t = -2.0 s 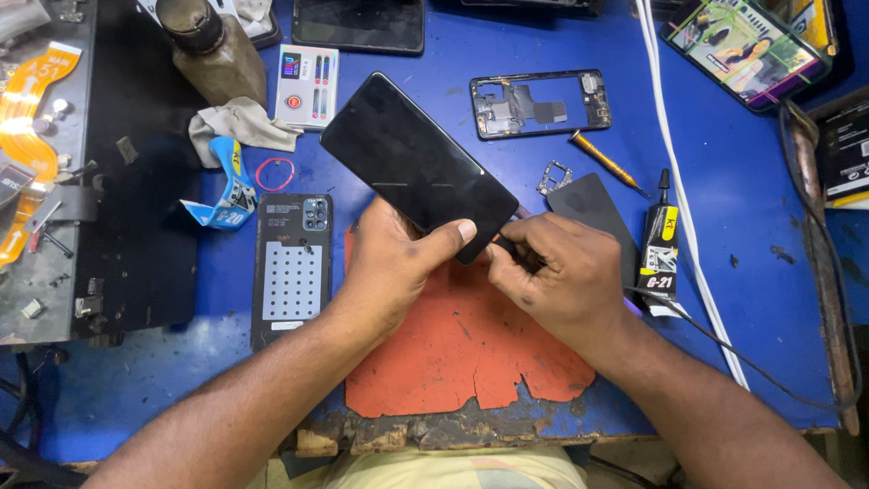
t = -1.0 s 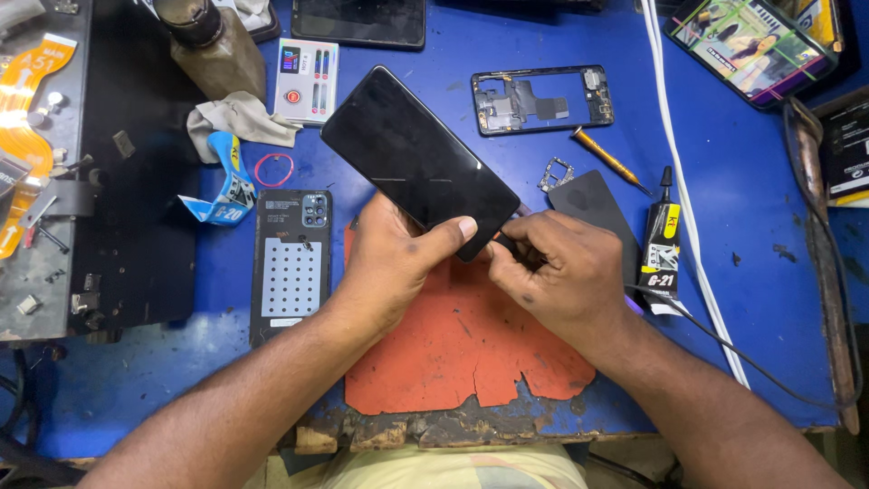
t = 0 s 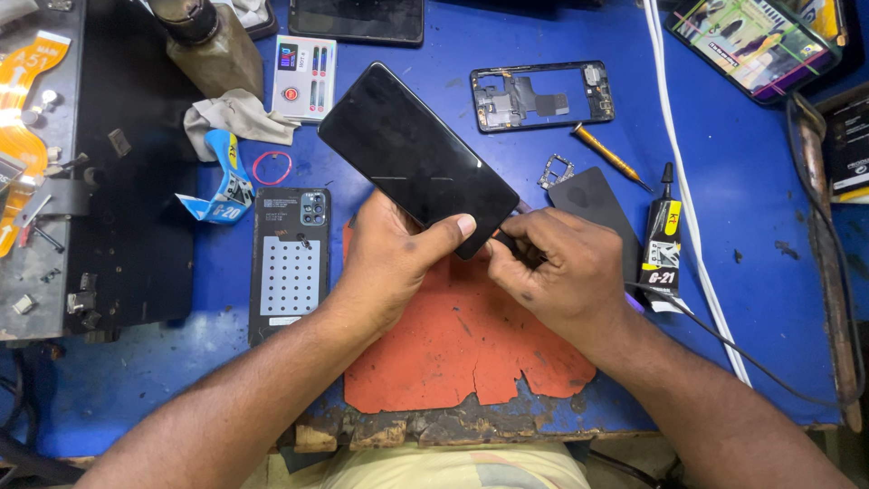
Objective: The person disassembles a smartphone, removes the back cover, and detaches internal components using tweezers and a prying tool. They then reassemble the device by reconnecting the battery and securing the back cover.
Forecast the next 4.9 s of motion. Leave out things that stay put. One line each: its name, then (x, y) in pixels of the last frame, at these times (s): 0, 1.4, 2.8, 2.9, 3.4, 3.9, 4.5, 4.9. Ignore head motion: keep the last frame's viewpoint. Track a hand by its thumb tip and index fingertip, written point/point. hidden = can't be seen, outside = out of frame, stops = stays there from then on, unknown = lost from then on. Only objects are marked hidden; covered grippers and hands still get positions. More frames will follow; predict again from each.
black smartphone with open back: (420, 159) (402, 148) (395, 139) (396, 143) (394, 141) (416, 156) (405, 145) (401, 146)
left hand: (468, 220)/(456, 184) (455, 211)/(445, 171) (448, 208)/(434, 163) (446, 208)/(434, 162) (448, 205)/(434, 162) (433, 192)/(444, 169) (444, 204)/(439, 160) (452, 208)/(438, 160)
right hand: (493, 244)/(506, 235) (502, 235)/(514, 229) (503, 235)/(501, 206) (502, 237)/(498, 206) (499, 235)/(500, 206) (502, 241)/(508, 214) (496, 233)/(511, 212) (493, 237)/(509, 219)

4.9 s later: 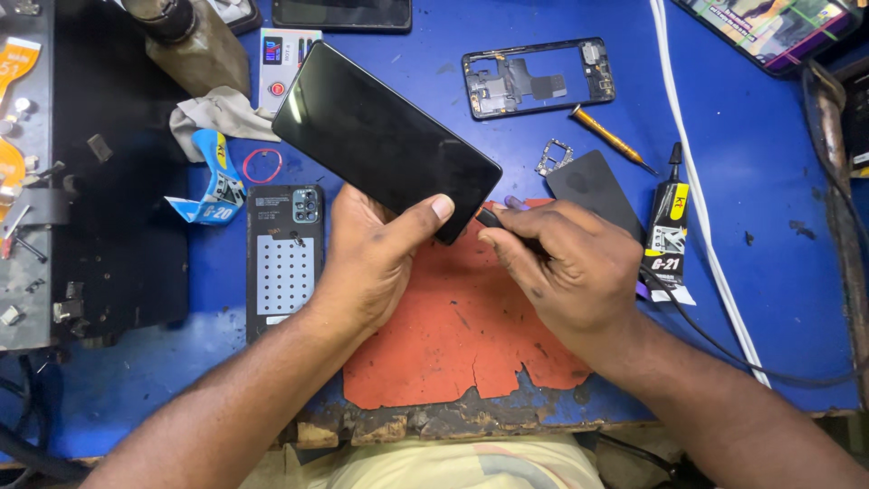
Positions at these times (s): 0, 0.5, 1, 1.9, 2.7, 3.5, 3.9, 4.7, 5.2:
black smartphone with open back: (387, 141) (370, 133) (380, 138) (397, 144) (429, 158) (443, 165) (465, 182) (426, 213) (441, 258)
black USB charging cable: (701, 330) (778, 391) (692, 338) (502, 233) (523, 271) (526, 290) (531, 306) (526, 326) (522, 340)
left hand: (443, 204)/(427, 154) (439, 205)/(425, 164) (445, 212)/(439, 186) (451, 222)/(452, 190) (472, 240)/(477, 208) (459, 217)/(461, 185) (479, 238)/(481, 203) (585, 316)/(636, 251) (401, 120)/outside
right hand: (487, 232)/(503, 213) (514, 212)/(515, 197) (496, 231)/(495, 217) (500, 237)/(497, 227) (510, 232)/(502, 196) (499, 237)/(493, 205) (503, 238)/(481, 195) (518, 250)/(471, 222) (494, 252)/(427, 256)

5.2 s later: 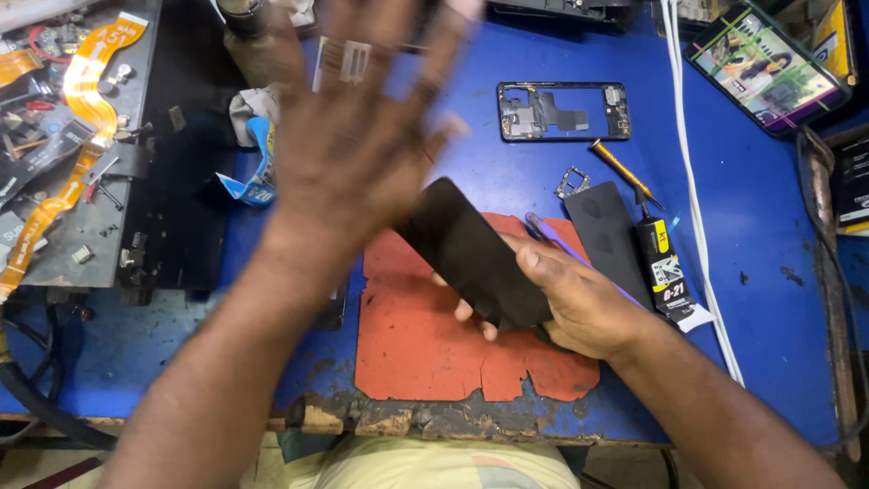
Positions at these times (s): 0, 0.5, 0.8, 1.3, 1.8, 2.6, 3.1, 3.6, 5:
black smartphone with open back: (471, 254) (538, 192) (543, 189) (477, 210) (430, 226) (545, 189) (556, 182) (560, 181) (493, 206)
black USB charging cable: (542, 334) (567, 305) (571, 306) (845, 336) (823, 334) (574, 302) (579, 297) (577, 299) (698, 305)
left hand: (455, 124)/(460, 16) (370, 142)/(406, 119) (403, 163)/(433, 150) (576, 333)/(597, 312) (588, 330)/(644, 262) (374, 120)/(396, 84) (388, 169)/(436, 142) (474, 190)/(436, 202) (494, 222)/(506, 209)
right hand: (527, 249)/(454, 254) (625, 185)/(519, 181) (633, 187)/(525, 180) (562, 217)/(497, 209) (531, 248)/(488, 211) (636, 189)/(530, 168) (646, 186)/(540, 159) (647, 185)/(542, 161) (495, 280)/(529, 182)

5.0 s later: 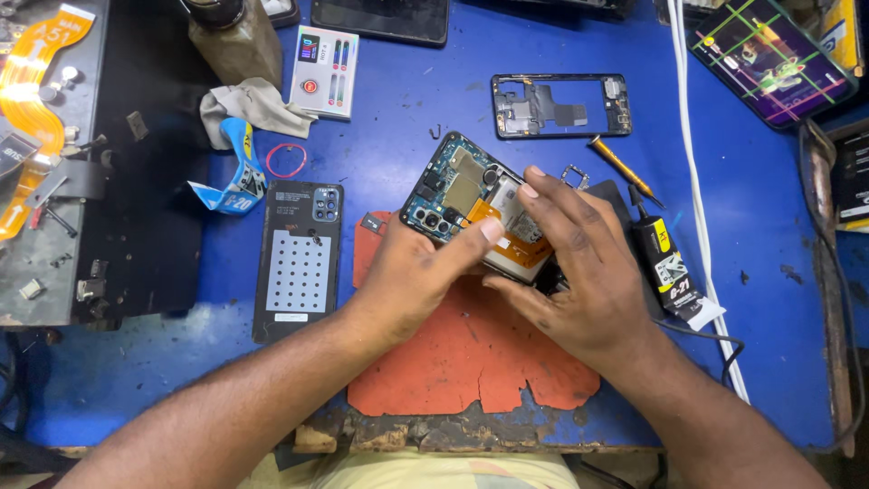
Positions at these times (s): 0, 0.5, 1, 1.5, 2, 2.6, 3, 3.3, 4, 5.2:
black smartphone with open back: (489, 211) (492, 218) (492, 225) (493, 223) (492, 224) (491, 225) (490, 229) (498, 235) (501, 237) (491, 210)
left hand: (490, 228)/(503, 213) (476, 212)/(478, 212) (472, 201)/(478, 200) (473, 202)/(475, 204) (472, 201)/(475, 201) (470, 200)/(474, 204) (467, 202)/(473, 203) (476, 208)/(485, 215) (480, 212)/(482, 223) (451, 179)/(460, 163)
right hand: (491, 286)/(528, 187) (501, 284)/(530, 180) (501, 279)/(516, 191) (502, 278)/(517, 188) (502, 282)/(515, 191) (501, 284)/(512, 191) (500, 287)/(509, 195) (497, 291)/(492, 227) (505, 286)/(490, 227) (533, 274)/(557, 205)

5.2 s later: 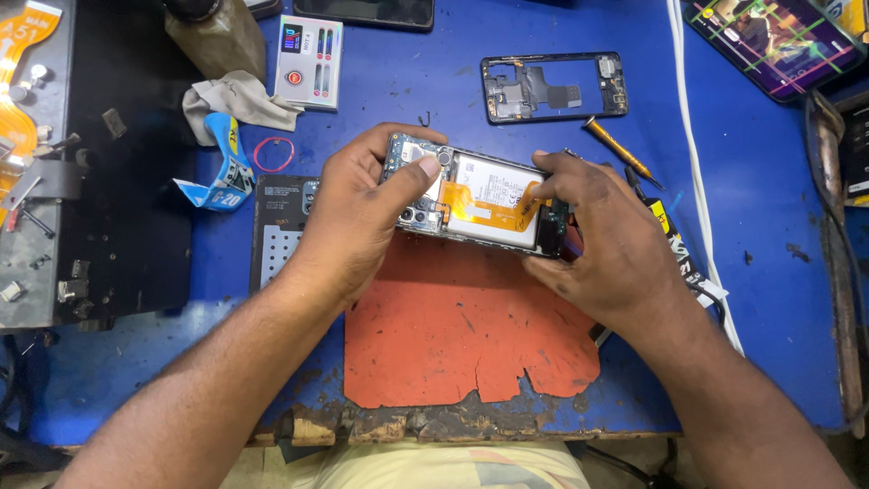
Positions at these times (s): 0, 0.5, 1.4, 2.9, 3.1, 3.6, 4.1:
black smartphone with open back: (478, 196) (479, 194) (480, 197) (497, 228) (494, 233) (495, 241) (487, 229)
left hand: (434, 164)/(444, 148) (437, 166)/(448, 140) (433, 171)/(446, 143) (440, 231)/(443, 212) (442, 232)/(444, 220) (443, 257)/(451, 232) (427, 227)/(433, 212)
right hand: (526, 260)/(545, 187) (524, 256)/(548, 187) (529, 255)/(546, 196) (547, 236)/(571, 216) (553, 229)/(564, 213) (545, 234)/(563, 219) (527, 240)/(561, 203)

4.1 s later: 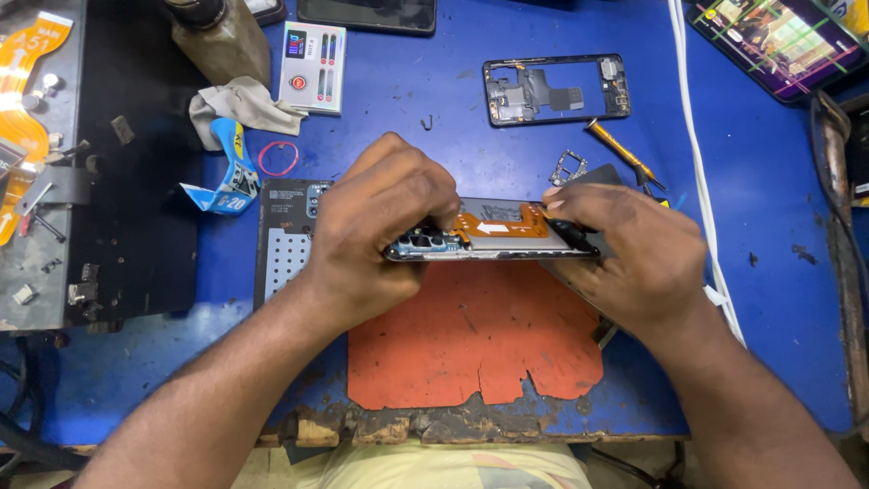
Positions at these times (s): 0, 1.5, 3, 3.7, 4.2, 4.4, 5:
black smartphone with open back: (492, 231) (502, 261) (491, 218) (489, 226) stops
left hand: (431, 229)/(437, 215) (448, 289)/(452, 246) (454, 225)/(428, 210) (457, 230)/(435, 212) stops
right hand: (531, 242)/(565, 205) (563, 244)/(579, 214) (541, 248)/(551, 225) (538, 263)/(547, 242) (544, 262)/(554, 243) (546, 263)/(558, 244) (545, 271)/(560, 248)

